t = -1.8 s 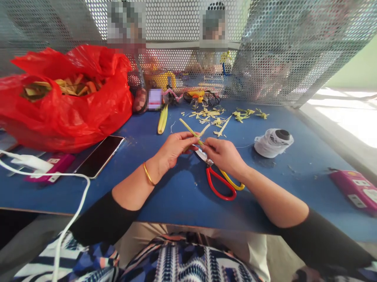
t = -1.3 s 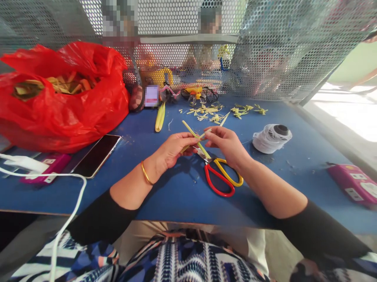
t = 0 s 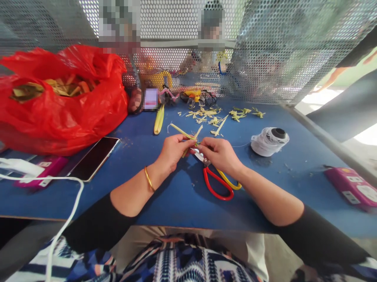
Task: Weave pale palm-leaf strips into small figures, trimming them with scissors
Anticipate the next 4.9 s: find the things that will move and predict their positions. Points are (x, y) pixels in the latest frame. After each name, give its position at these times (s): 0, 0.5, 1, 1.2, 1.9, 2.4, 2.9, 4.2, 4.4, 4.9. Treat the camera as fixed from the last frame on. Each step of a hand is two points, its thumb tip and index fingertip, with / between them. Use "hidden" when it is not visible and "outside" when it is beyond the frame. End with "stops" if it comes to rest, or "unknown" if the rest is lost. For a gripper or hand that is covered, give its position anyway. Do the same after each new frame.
woven palm-leaf cross: (194, 139) (200, 146) (197, 141) (196, 137) (195, 141) (197, 139) (199, 142) (199, 140) (199, 143) (195, 137)
left hand: (200, 140)/(196, 140) (202, 155)/(207, 157) (200, 139)/(203, 140) (195, 135)/(199, 136) (194, 139)/(197, 139) (195, 139)/(200, 139) (197, 139)/(203, 139) (200, 135)/(207, 142) (202, 137)/(208, 143) (204, 139)/(205, 135)
right hand: (196, 147)/(204, 157) (199, 144)/(200, 148) (216, 125)/(212, 124) (201, 137)/(199, 140) (196, 145)/(200, 152) (195, 143)/(195, 147) (197, 142)/(199, 148) (198, 145)/(196, 146) (206, 134)/(201, 137) (216, 128)/(215, 134)

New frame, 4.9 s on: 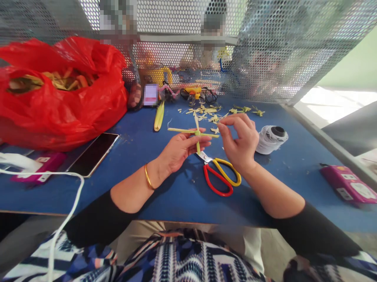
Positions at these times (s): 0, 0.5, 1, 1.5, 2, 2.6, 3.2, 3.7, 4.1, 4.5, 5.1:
woven palm-leaf cross: (197, 134) (195, 132) (194, 135) (182, 131) (176, 143) (162, 139) stops
pale tapered palm-leaf strip: (225, 121) (225, 121) (225, 121) (225, 121) (230, 120) (242, 168) (192, 160) (202, 168) (202, 159) (207, 156) (190, 133)
red and yellow handled scissors: (216, 172) (216, 172) (216, 172) (216, 172) (216, 172) (216, 172) (216, 172) (216, 172) (216, 172) (216, 172) (212, 164)
left hand: (205, 136)/(206, 132) (202, 137)/(204, 132) (198, 131)/(201, 133) (187, 130)/(189, 133) (182, 143)/(178, 147) (222, 138)/(214, 133) (213, 139)/(207, 142) (223, 145)/(205, 147) (211, 138)/(206, 145) (214, 142)/(207, 151) (192, 129)/(193, 136)
right hand: (218, 125)/(216, 131) (198, 144)/(200, 152) (204, 134)/(208, 138) (216, 128)/(210, 133) (219, 132)/(213, 134) (229, 117)/(228, 122) (211, 131)/(211, 137) (208, 139)/(211, 145) (210, 135)/(211, 139) (211, 136)/(214, 143) (216, 170)/(212, 162)

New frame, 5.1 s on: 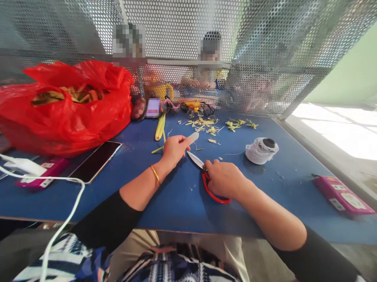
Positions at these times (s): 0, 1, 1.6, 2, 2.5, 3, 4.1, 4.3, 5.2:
pale tapered palm-leaf strip: (188, 143) hidden (187, 139) (187, 139) (191, 145) (200, 155) (194, 141) (196, 133) (196, 139)
red and yellow handled scissors: (209, 172) (216, 151) (216, 154) (217, 154) (216, 161) (218, 171) stops
right hand: (213, 179)/(209, 171) (205, 156)/(207, 149) (205, 157)/(206, 155) (204, 157)/(207, 159) (215, 161)/(219, 159) (205, 158)/(208, 162) (203, 155)/(207, 162) (205, 156)/(208, 162) (206, 157)/(200, 155)

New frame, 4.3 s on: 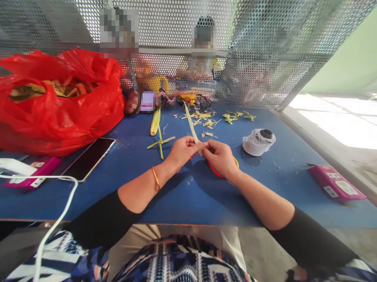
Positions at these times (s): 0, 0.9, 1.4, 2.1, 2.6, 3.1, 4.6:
pale tapered palm-leaf strip: (191, 126) (192, 131) (191, 128) (202, 124) (203, 125) (195, 127) (202, 122)
right hand: (201, 149)/(205, 155) (203, 151)/(197, 148) (199, 147)/(198, 150) (203, 147)/(206, 150) (200, 146)/(208, 142) (202, 147)/(201, 147) (204, 141)/(211, 138)

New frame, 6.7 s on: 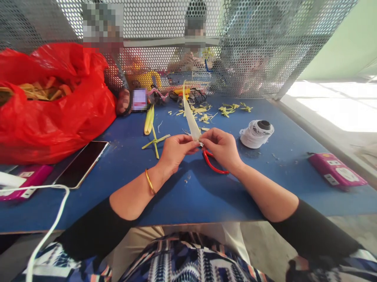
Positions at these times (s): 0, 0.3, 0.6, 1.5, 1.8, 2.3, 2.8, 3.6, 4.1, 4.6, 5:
pale tapered palm-leaf strip: (191, 120) (189, 120) (190, 125) (192, 125) (191, 124) (198, 127) (198, 124) (188, 129) (189, 130) (195, 126) (188, 126)
left hand: (204, 141)/(198, 143) (198, 140)/(197, 142) (198, 139)/(197, 142) (199, 140)/(197, 145) (197, 139)/(195, 144) (197, 140)/(197, 142) (199, 139)/(196, 143) (199, 140)/(195, 145) (196, 142)/(195, 143) (202, 140)/(198, 144) (198, 140)/(195, 144)

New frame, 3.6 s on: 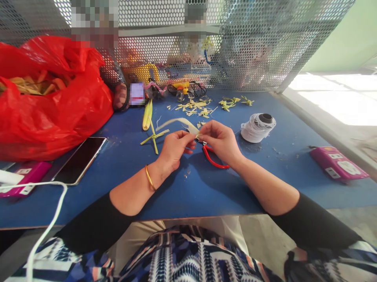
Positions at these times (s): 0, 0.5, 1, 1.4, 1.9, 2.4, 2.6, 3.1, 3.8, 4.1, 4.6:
pale tapered palm-leaf strip: (187, 123) (189, 125) (194, 121) (187, 121) (190, 123) (195, 130) (194, 132) (187, 132) (199, 123) (201, 141) (195, 127)

